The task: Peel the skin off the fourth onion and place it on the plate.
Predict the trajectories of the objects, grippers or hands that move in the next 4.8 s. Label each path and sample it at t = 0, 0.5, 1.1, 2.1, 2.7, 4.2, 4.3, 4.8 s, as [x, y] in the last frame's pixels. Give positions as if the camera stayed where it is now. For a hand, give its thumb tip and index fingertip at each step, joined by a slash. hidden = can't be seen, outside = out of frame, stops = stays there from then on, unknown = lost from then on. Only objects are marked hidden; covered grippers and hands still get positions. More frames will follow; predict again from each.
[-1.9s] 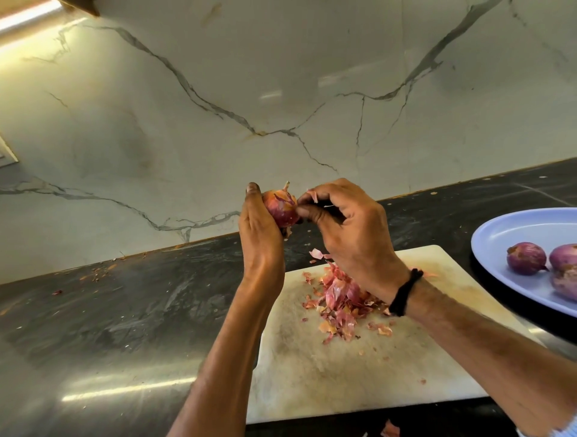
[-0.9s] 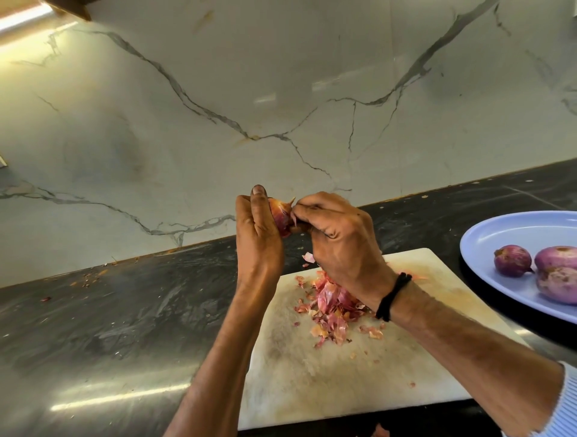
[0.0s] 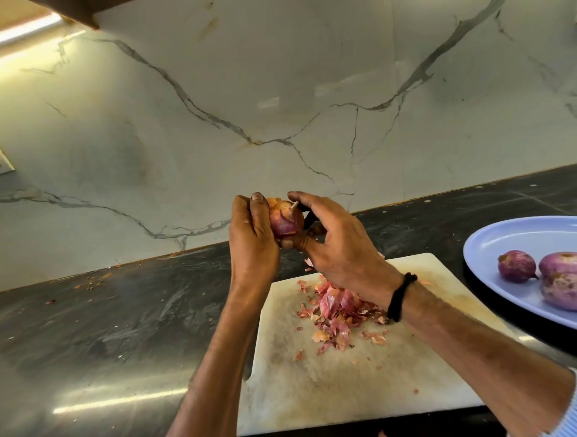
small red onion: [284, 217] [304, 207] [317, 198] [316, 203] [309, 198] [292, 202] [293, 203] [294, 208]
left hand: [256, 194]/[265, 209] [254, 208]/[266, 221] [282, 233]/[284, 220] [275, 222]/[286, 204] [304, 209]/[291, 184] [298, 212]/[276, 199] [300, 214]/[277, 201] [301, 218]/[279, 202]
right hand: [280, 241]/[292, 194] [290, 234]/[307, 186] [301, 222]/[315, 185] [319, 207]/[311, 189] [331, 182]/[313, 191] [311, 210]/[315, 194] [311, 211]/[316, 197] [319, 217]/[314, 202]

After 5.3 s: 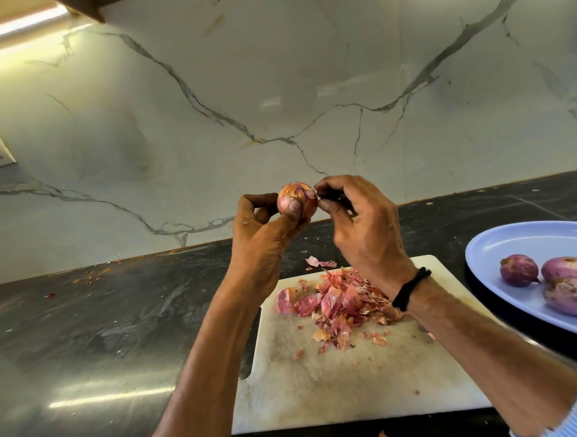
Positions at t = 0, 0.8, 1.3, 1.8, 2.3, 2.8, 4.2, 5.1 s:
small red onion: [297, 201] [289, 195] [288, 197] [288, 198] [291, 199] [297, 203] [309, 211] [312, 214]
left hand: [300, 208]/[282, 199] [291, 199]/[274, 194] [286, 201]/[275, 199] [285, 202]/[274, 196] [287, 202]/[277, 197] [297, 213]/[280, 199] [314, 224]/[306, 187] [317, 233]/[306, 191]
right hand: [325, 200]/[325, 185] [316, 212]/[322, 212] [333, 196]/[339, 195] [341, 194]/[340, 184] [338, 192]/[340, 196] [331, 197]/[328, 177] [323, 209]/[324, 198] [326, 210]/[326, 202]

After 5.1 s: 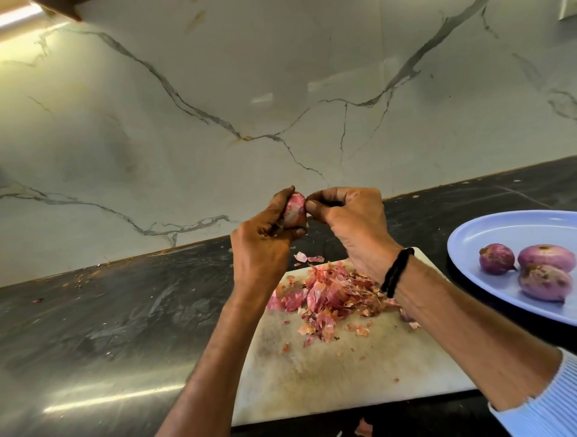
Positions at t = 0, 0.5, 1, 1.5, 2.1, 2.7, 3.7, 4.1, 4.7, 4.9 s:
small red onion: [294, 210] [292, 212] [287, 204] [294, 204] [274, 195] [282, 195] [289, 189] [286, 183] [285, 195] [288, 197]
left hand: [300, 229]/[287, 188] [301, 221]/[288, 189] [301, 228]/[282, 185] [303, 224]/[286, 183] [282, 215]/[261, 181] [287, 212]/[266, 178] [289, 212]/[281, 184] [287, 210]/[278, 176] [289, 217]/[270, 181] [291, 220]/[271, 180]
right hand: [308, 206]/[308, 198] [312, 217]/[303, 210] [305, 197]/[305, 191] [315, 204]/[310, 199] [321, 206]/[321, 186] [302, 194]/[304, 184] [293, 193]/[307, 181] [295, 192]/[309, 177] [298, 203]/[299, 192] [301, 203]/[300, 194]

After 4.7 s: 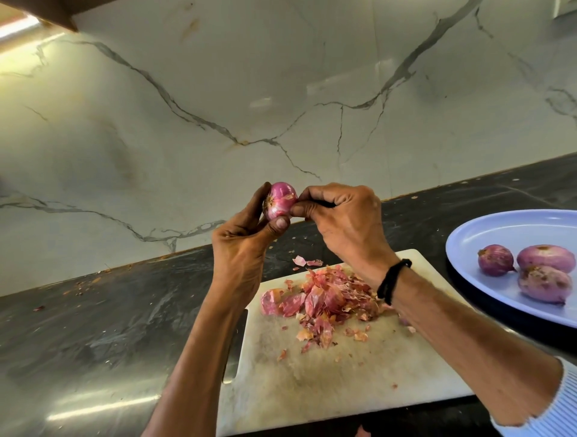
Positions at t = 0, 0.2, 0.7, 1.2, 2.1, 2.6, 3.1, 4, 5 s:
small red onion: [279, 201] [282, 203] [285, 204] [282, 206] [267, 230] [273, 228] [266, 227] [267, 237] [262, 232]
left hand: [283, 223]/[264, 187] [286, 225]/[266, 186] [290, 230]/[270, 191] [273, 214]/[271, 196] [240, 197]/[279, 219] [246, 201]/[287, 212] [231, 197]/[287, 221] [241, 200]/[286, 233] [220, 195]/[276, 223]
right hand: [293, 208]/[293, 198] [296, 208]/[295, 199] [304, 211]/[299, 207] [319, 199]/[315, 182] [268, 252]/[275, 209] [266, 250]/[279, 208] [274, 238]/[282, 220] [285, 228]/[281, 223] [298, 226]/[290, 225]

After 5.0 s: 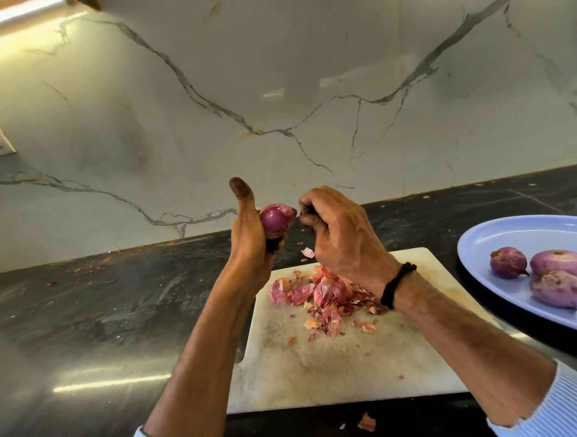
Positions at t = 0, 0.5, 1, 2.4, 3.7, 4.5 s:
left hand: [238, 180]/[291, 211] [234, 182]/[285, 212] [251, 181]/[282, 232] [249, 178]/[291, 213] [262, 179]/[286, 223] [272, 185]/[288, 230]
right hand: [312, 216]/[305, 214] [290, 218]/[290, 200] [293, 218]/[291, 209] [326, 202]/[318, 197] [292, 231]/[292, 212] [297, 236]/[290, 219]

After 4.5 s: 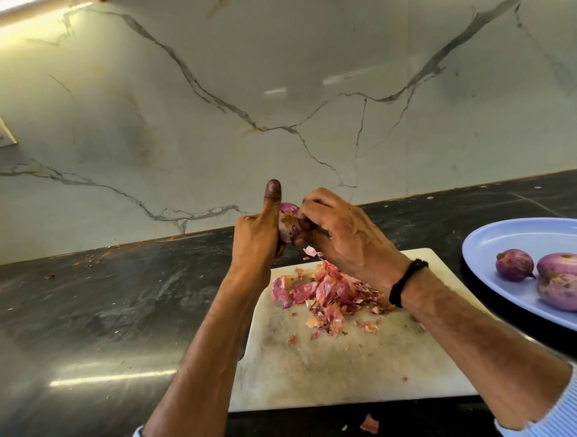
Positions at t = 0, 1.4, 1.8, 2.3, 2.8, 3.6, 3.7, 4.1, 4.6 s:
small red onion: [289, 222] [275, 211] [289, 208] [288, 209] [290, 206] [282, 211] [280, 209] [286, 212] [288, 214]
left hand: [278, 181]/[292, 228] [249, 180]/[280, 222] [275, 183]/[301, 226] [277, 185]/[288, 219] [275, 181]/[292, 219] [252, 183]/[287, 206] [250, 182]/[289, 206] [261, 177]/[288, 221] [265, 177]/[296, 215]
right hand: [301, 234]/[295, 216] [297, 209]/[301, 197] [303, 215]/[300, 207] [292, 227]/[296, 223] [297, 209]/[299, 202] [311, 199]/[310, 190] [300, 207]/[304, 196] [301, 214]/[299, 202] [301, 215]/[300, 203]

